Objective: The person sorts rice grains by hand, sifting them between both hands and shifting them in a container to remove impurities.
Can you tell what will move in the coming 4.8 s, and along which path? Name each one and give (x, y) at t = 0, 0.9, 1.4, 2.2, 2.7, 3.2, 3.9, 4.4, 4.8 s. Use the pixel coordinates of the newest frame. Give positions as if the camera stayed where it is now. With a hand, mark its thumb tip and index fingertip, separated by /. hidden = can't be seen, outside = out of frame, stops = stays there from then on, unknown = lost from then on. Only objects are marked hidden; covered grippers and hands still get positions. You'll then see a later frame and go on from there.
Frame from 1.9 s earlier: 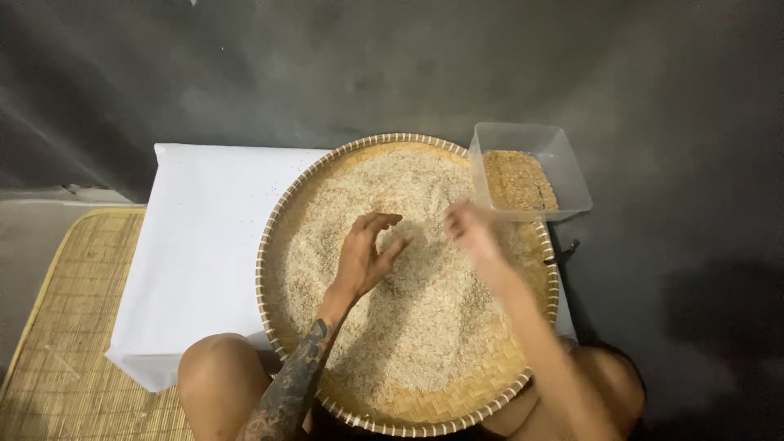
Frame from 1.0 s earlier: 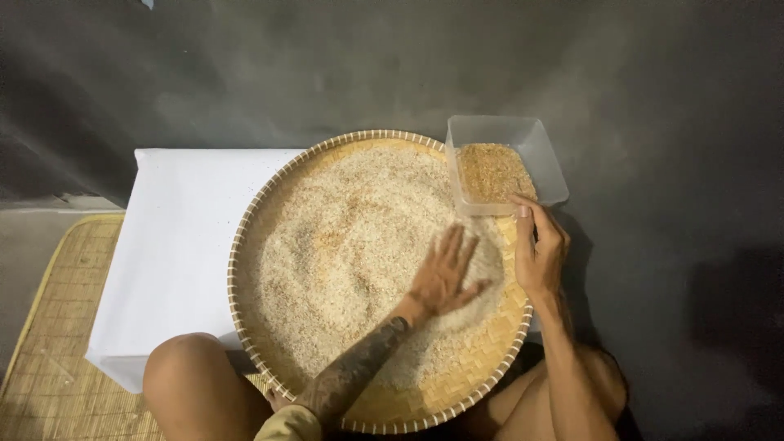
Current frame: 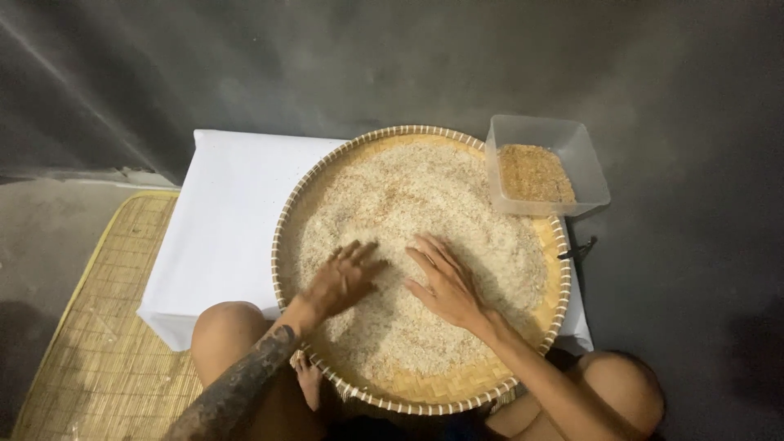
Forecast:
white rice grains: (416, 257) (393, 236) (416, 248) (410, 248) (406, 257) (416, 248) (414, 235) (427, 171) (438, 139)
left hand: (381, 288)/(390, 261) (328, 224)/(326, 206) (319, 220)/(318, 197) (356, 191)/(343, 174) (455, 230)/(449, 197) (437, 296)/(451, 265) (394, 207)/(410, 195) (396, 149)/(427, 128) (416, 117)/(440, 91)
right hand: (404, 279)/(404, 250) (400, 305)/(404, 251) (311, 255)/(312, 232) (361, 273)/(368, 239) (467, 254)/(463, 232) (460, 236)/(460, 219) (433, 212)/(424, 199) (457, 146)/(454, 143) (476, 122)/(467, 115)

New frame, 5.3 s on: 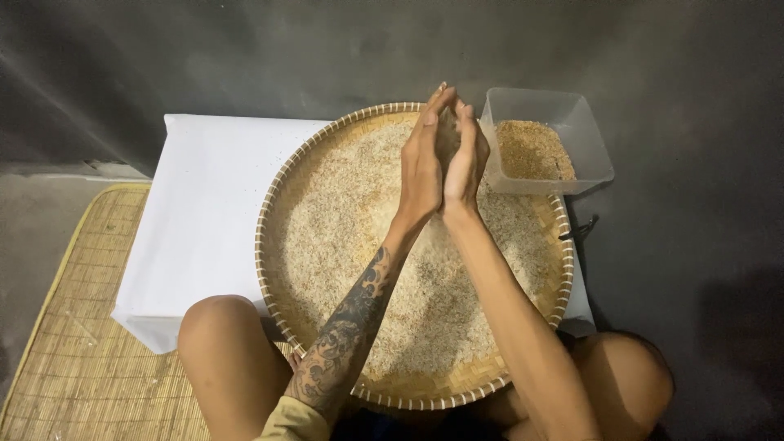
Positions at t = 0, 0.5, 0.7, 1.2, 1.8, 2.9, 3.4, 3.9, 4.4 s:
white rice grains: (446, 153) (409, 250) stops
left hand: (433, 114)/(454, 87) (417, 221)/(417, 200) (392, 217)/(394, 203) (453, 254)/(458, 251) (439, 233)/(441, 236) (443, 254)/(448, 250) (456, 260)/(459, 259) (422, 236)/(422, 236) (379, 222)/(379, 225)
right hand: (470, 113)/(454, 103) (455, 211)/(450, 200) (472, 250)/(470, 247) (486, 250)/(487, 244) (478, 261)/(477, 263) (487, 222)/(484, 226) (489, 231)/(487, 231) (468, 249)/(464, 248) (464, 223)/(459, 222)

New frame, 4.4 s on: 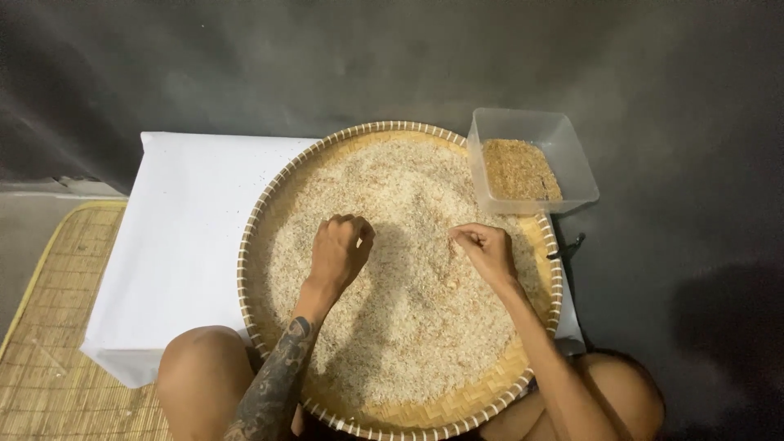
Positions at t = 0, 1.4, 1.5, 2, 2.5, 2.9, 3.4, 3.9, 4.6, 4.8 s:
left hand: (367, 237)/(367, 240) (392, 237)/(400, 235) (405, 249)/(411, 240) (380, 242)/(385, 236) (338, 237)/(337, 238) (325, 230)/(325, 235) (355, 226)/(358, 219) (337, 236)/(339, 234) (337, 221)/(339, 222) (352, 212)/(356, 209)
right hand: (453, 237)/(449, 236) (455, 236)/(456, 245) (455, 234)/(453, 244) (454, 255)/(456, 250) (436, 251)/(438, 249) (357, 248)/(352, 246) (365, 212)/(359, 216) (359, 216)/(356, 216) (359, 222)/(351, 217) (362, 200)/(352, 210)

